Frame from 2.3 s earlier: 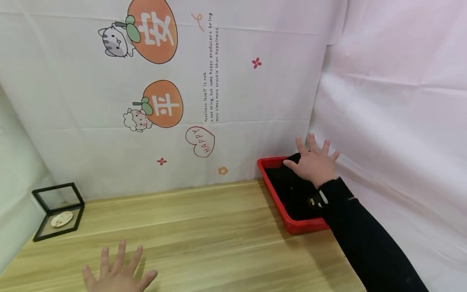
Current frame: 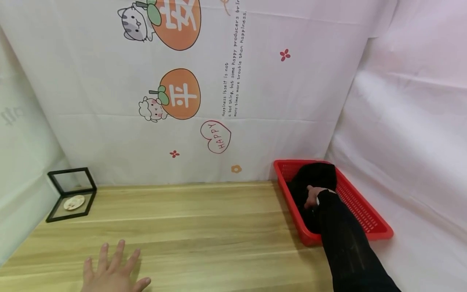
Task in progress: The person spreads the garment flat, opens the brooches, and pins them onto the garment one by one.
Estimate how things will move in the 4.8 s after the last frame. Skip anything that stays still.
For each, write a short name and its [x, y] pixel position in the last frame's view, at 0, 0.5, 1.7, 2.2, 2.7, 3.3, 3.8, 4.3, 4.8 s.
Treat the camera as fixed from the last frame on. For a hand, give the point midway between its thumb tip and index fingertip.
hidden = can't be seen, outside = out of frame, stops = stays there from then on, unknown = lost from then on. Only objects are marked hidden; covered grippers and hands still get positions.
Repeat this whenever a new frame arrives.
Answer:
black button-up shirt: [309, 190] [310, 191] hidden hidden [243, 147] [216, 202] [213, 218] [214, 222] [217, 221]

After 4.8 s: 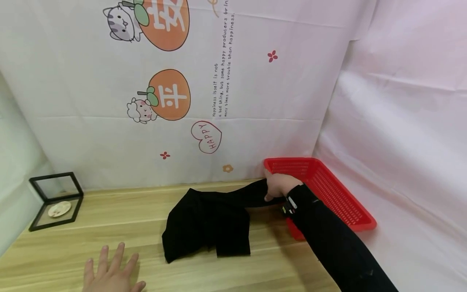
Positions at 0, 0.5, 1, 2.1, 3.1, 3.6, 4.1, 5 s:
black button-up shirt: [210, 221] [211, 221] [209, 220] [205, 223] [202, 226] [203, 231] [206, 231] [203, 226]
left hand: [147, 270] [146, 271] [167, 249] [199, 230] [192, 215] [192, 208] [191, 205] [178, 208]
right hand: [269, 184] [282, 187] [236, 175] [212, 229] [221, 223] [222, 220] [222, 211] [230, 223]

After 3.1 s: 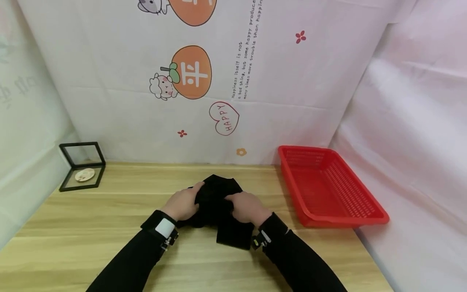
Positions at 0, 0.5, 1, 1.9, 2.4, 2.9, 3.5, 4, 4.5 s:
left hand: [206, 194] [208, 187] [207, 184] [196, 186] [191, 180] [195, 182] [201, 176] [204, 196] [206, 208]
right hand: [234, 205] [235, 202] [236, 193] [244, 205] [273, 196] [231, 209] [240, 204] [247, 194] [239, 209]

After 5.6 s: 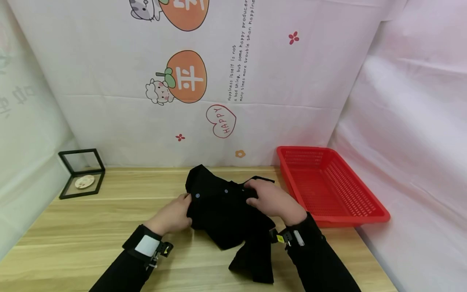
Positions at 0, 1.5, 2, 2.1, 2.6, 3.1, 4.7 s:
black button-up shirt: [226, 214] [226, 210] [225, 210] [225, 210] [226, 209] [225, 202] [208, 208]
left hand: [194, 204] [199, 187] [196, 191] [196, 193] [185, 203] [173, 193] [154, 195]
right hand: [249, 195] [247, 187] [252, 179] [254, 180] [259, 174] [265, 170] [283, 168]

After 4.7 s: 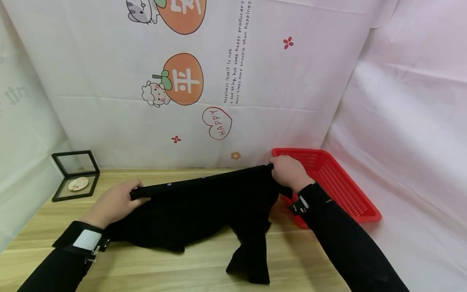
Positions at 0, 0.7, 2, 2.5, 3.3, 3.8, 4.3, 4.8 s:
black button-up shirt: [204, 209] [205, 211] [213, 223] [218, 222] [211, 228] [214, 218] [210, 218] [202, 216]
left hand: [150, 196] [176, 211] [216, 256] [224, 261] [209, 215] [198, 208] [182, 209] [156, 212]

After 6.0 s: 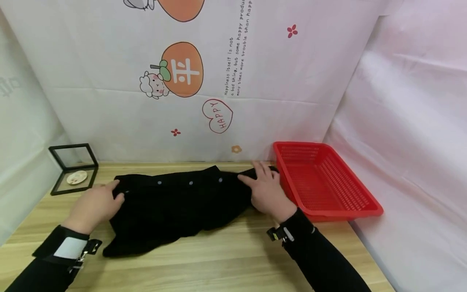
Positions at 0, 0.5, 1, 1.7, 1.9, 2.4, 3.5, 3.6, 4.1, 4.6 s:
black button-up shirt: [187, 203] [189, 202] [187, 203] [186, 204] [185, 207] [191, 211] [194, 215] [195, 215] [195, 215] [195, 206]
left hand: [126, 189] [175, 229] [177, 207] [169, 191] [165, 190] [171, 195] [150, 219] [149, 218] [137, 220] [125, 223]
right hand: [252, 184] [222, 224] [206, 226] [219, 186] [223, 196] [229, 242] unknown

